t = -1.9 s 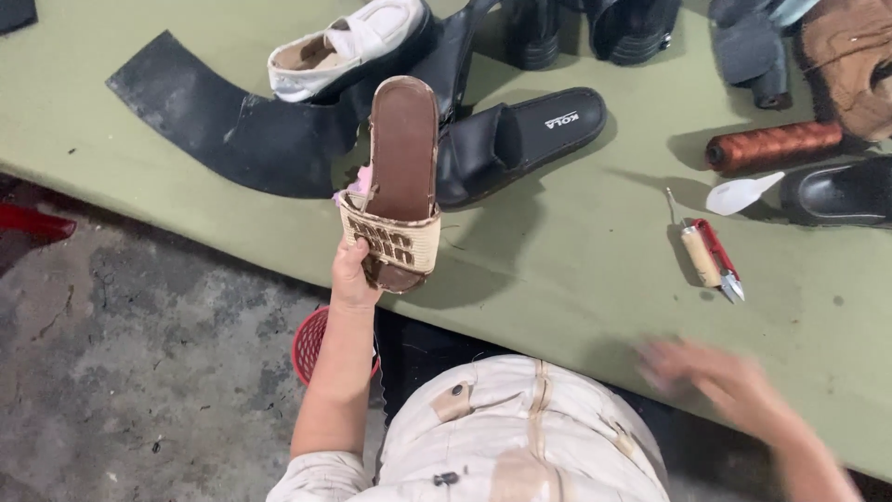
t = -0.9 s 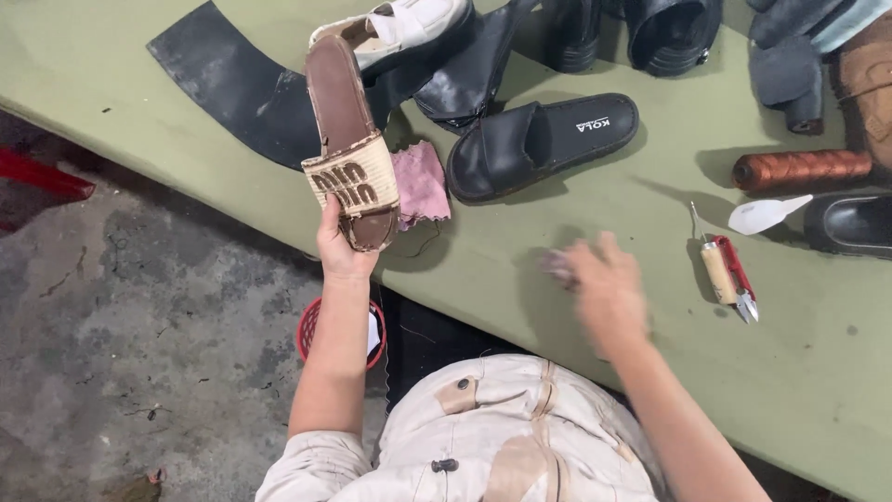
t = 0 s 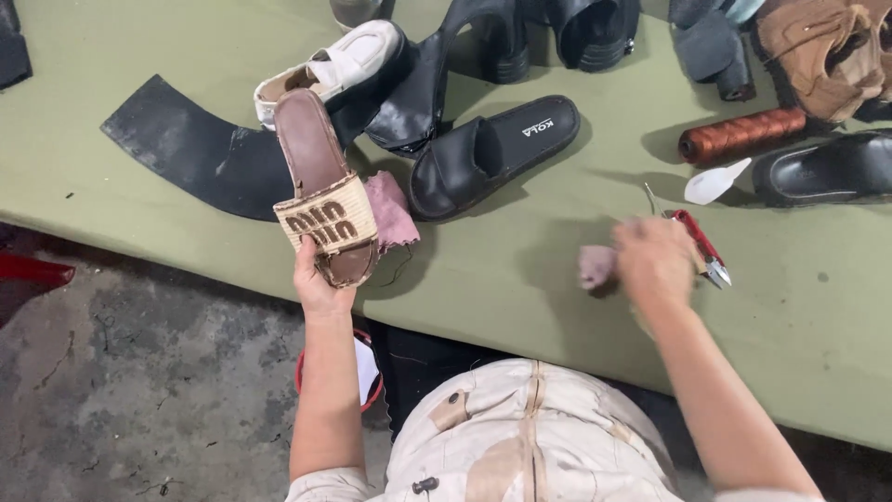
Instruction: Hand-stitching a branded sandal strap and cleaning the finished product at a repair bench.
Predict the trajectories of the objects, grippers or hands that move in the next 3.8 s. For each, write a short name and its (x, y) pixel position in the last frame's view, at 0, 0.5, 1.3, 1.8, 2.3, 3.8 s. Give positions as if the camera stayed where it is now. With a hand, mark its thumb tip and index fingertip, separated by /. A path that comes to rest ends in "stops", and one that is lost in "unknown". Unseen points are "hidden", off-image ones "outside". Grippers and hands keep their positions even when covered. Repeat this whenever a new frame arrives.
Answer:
brown sandal with woven cream logo strap: (322, 194) (329, 192) (363, 200) (378, 208) (517, 286) (522, 272)
mauve wiping cloth: (599, 266) (587, 259) (563, 244) (595, 270) (631, 299) (793, 241)
left hand: (302, 231)/(316, 213) (304, 228)/(315, 208) (341, 236)/(334, 219) (345, 250)/(349, 218) (480, 283)/(484, 266) (485, 251)/(489, 236)
right hand: (629, 243)/(630, 238) (506, 260)/(487, 237) (554, 257)/(566, 216) (734, 388)/(715, 375) (623, 316)/(613, 293) (770, 258)/(789, 235)

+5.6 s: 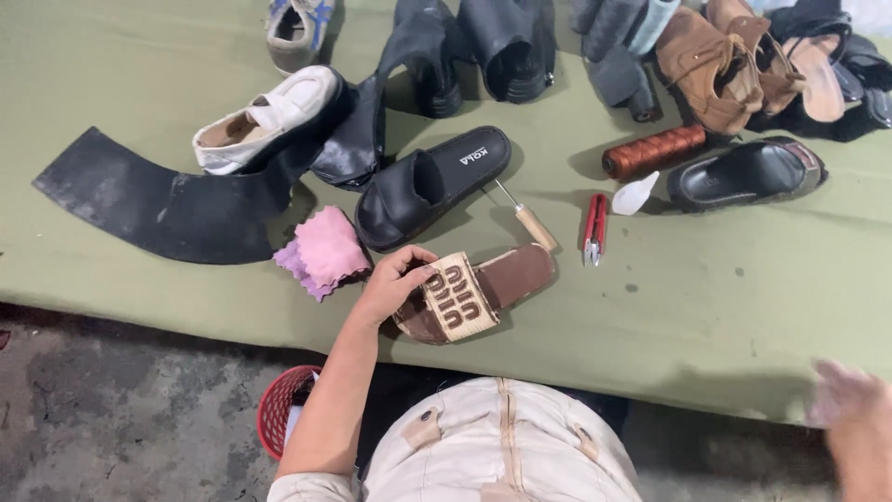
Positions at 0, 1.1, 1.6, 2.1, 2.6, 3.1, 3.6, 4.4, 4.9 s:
brown sandal with woven cream logo strap: (471, 294) (490, 285) (503, 291) (511, 319) (565, 203) (528, 232) (520, 239) (514, 244) (457, 287)
wooden-handled stitching awl: (530, 222) (516, 264) (516, 257) (510, 270) (623, 191) (581, 204) (569, 210) (561, 218) (561, 239)
strand of brown thread: hidden (359, 290) (359, 290) (422, 303) (456, 238) (494, 207) (527, 179) (527, 186) (527, 191)
left hand: (434, 270)/(436, 260) (437, 271)/(443, 233) (400, 237)/(427, 225) (366, 238)/(415, 221) (413, 244)/(418, 227) (368, 260)/(365, 270) (254, 268)/(331, 249) (448, 231)/(454, 227) (475, 238)/(462, 226)

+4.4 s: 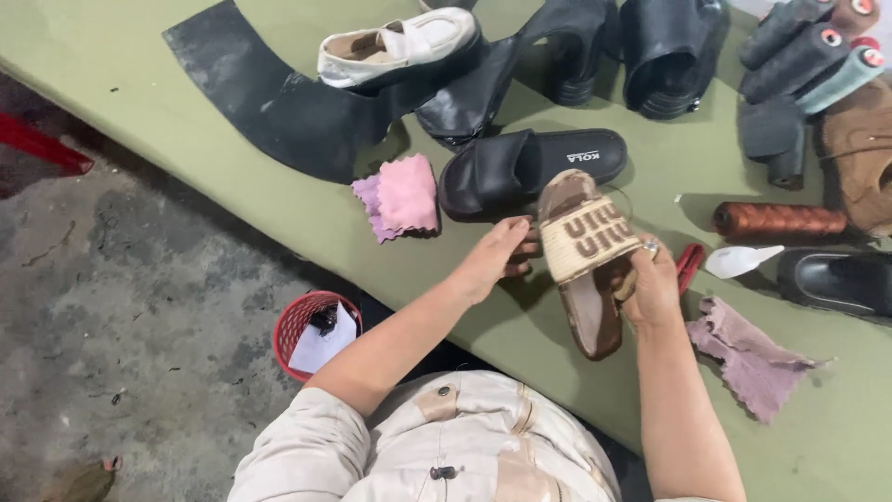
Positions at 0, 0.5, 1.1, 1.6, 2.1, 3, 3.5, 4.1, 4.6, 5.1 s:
brown sandal with woven cream logo strap: (585, 259) (515, 281) (500, 287) (513, 296) stops
wooden-handled stitching awl: (648, 252) (640, 275) (595, 302) (586, 307) (578, 303) (581, 302) (581, 301) (575, 285) (565, 288) (561, 289)
strand of brown thread: (626, 207) (627, 212) (619, 230) stops
left hand: (526, 223)/(531, 220) (555, 240)/(542, 223) (523, 241)/(512, 226) (546, 251)/(536, 237) (545, 250)/(533, 238) (548, 255)/(530, 240) (550, 251)/(530, 239) (550, 256)/(532, 246) (547, 254)/(531, 247) (548, 256)/(540, 243)
right hand: (624, 244)/(627, 248) (632, 269)/(621, 244) (588, 311)/(582, 283) (581, 312)/(573, 282) (573, 312)/(570, 284) (576, 309)/(572, 282) (582, 309)/(572, 284) (582, 297)/(567, 281) (560, 295)/(559, 270) (561, 300)/(560, 272)

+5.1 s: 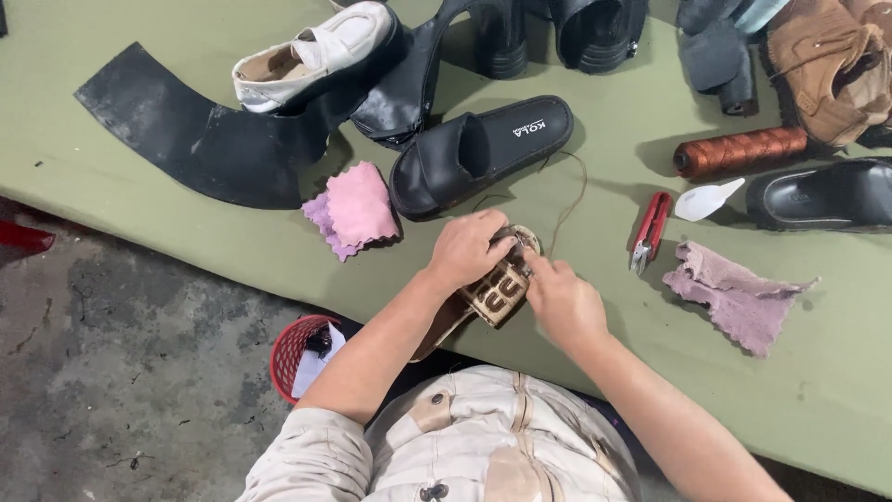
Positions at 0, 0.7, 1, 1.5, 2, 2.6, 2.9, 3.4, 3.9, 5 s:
brown sandal with woven cream logo strap: (486, 293) (481, 290) (481, 290) (476, 285) (475, 284) (469, 286) (471, 291) (484, 299) (483, 316) (465, 319)
wooden-handled stitching awl: (531, 272) (536, 285) (522, 261) (528, 274) (522, 274) (516, 274) (516, 262) (529, 286) (528, 314) (535, 334)
strand of brown thread: (573, 204) (573, 204) (573, 204) (573, 204) (573, 204) (573, 204) (573, 204) (573, 204) (573, 204) (565, 227)
left hand: (511, 242)/(501, 230) (507, 236)/(497, 228) (505, 236)/(498, 226) (501, 232)/(494, 223) (499, 230)/(492, 220) (497, 230)/(489, 221) (500, 237)/(492, 226) (510, 254)/(502, 238) (509, 269)/(499, 251) (515, 249)/(516, 246)
right hand: (534, 282)/(527, 255) (529, 262)/(520, 245) (521, 274)/(517, 247) (524, 255)/(515, 239) (511, 269)/(509, 243) (516, 256)/(506, 234) (508, 269)/(511, 241) (520, 289)/(527, 273) (519, 301)/(524, 280) (525, 316)/(531, 308)

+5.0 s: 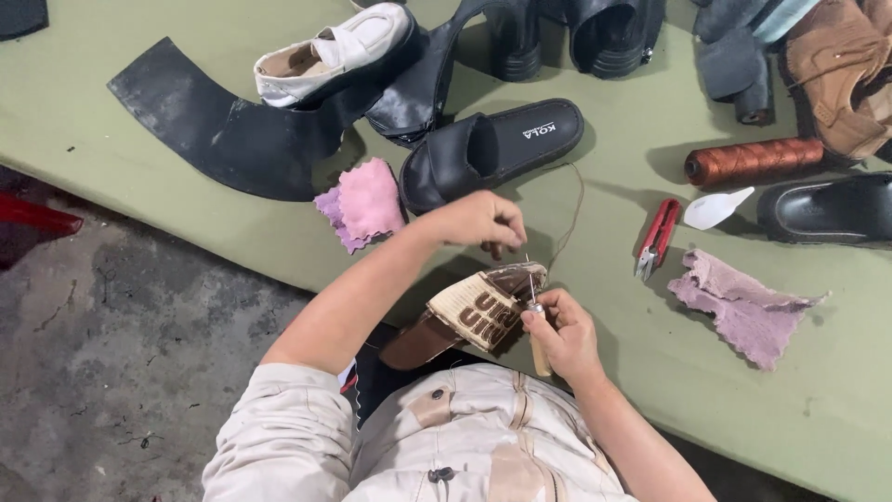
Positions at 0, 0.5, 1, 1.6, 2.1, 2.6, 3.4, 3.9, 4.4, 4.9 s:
wooden-handled stitching awl: (538, 332) (537, 329) (537, 320) (535, 307) stops
left hand: (521, 246)/(522, 243) (509, 234)/(507, 229) (519, 232)/(511, 234) (505, 249)/(506, 250) (510, 243)/(508, 246) (501, 247)/(500, 253) (498, 262)/(498, 265) (527, 258)/(521, 258) (498, 264)/(493, 267) (503, 266)/(508, 269)

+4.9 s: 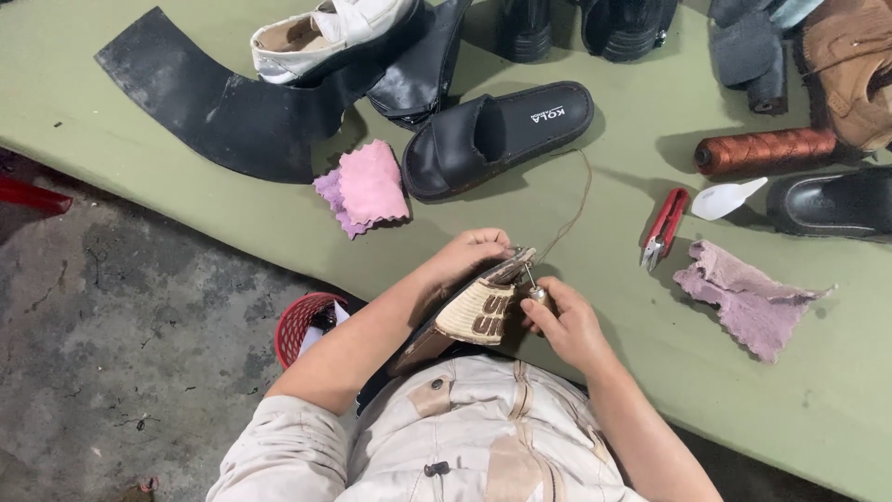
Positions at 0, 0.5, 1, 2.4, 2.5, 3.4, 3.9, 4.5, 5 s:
brown sandal with woven cream logo strap: (468, 312) (467, 307) (474, 317) (484, 279) (456, 252) (494, 253) (493, 259) stops
wooden-handled stitching awl: (538, 296) (553, 329) hidden (538, 288) (540, 280) (540, 254) (540, 257) (542, 262) (547, 268)
left hand: (508, 254)/(512, 258) (503, 249)/(509, 252) (505, 261)/(504, 265) (523, 222)/(520, 218) (532, 212)/(531, 211) (518, 203)/(513, 192) (517, 203)/(517, 190) (518, 205)/(521, 193) (521, 208)/(524, 196)
right hand: (527, 302)/(531, 293) (529, 275)/(521, 275) (524, 268)/(525, 281) (541, 226)/(529, 236) (549, 224)/(538, 222) (549, 262)/(531, 272) (536, 272)/(537, 278) (555, 271)/(537, 274) (539, 289)/(552, 291)

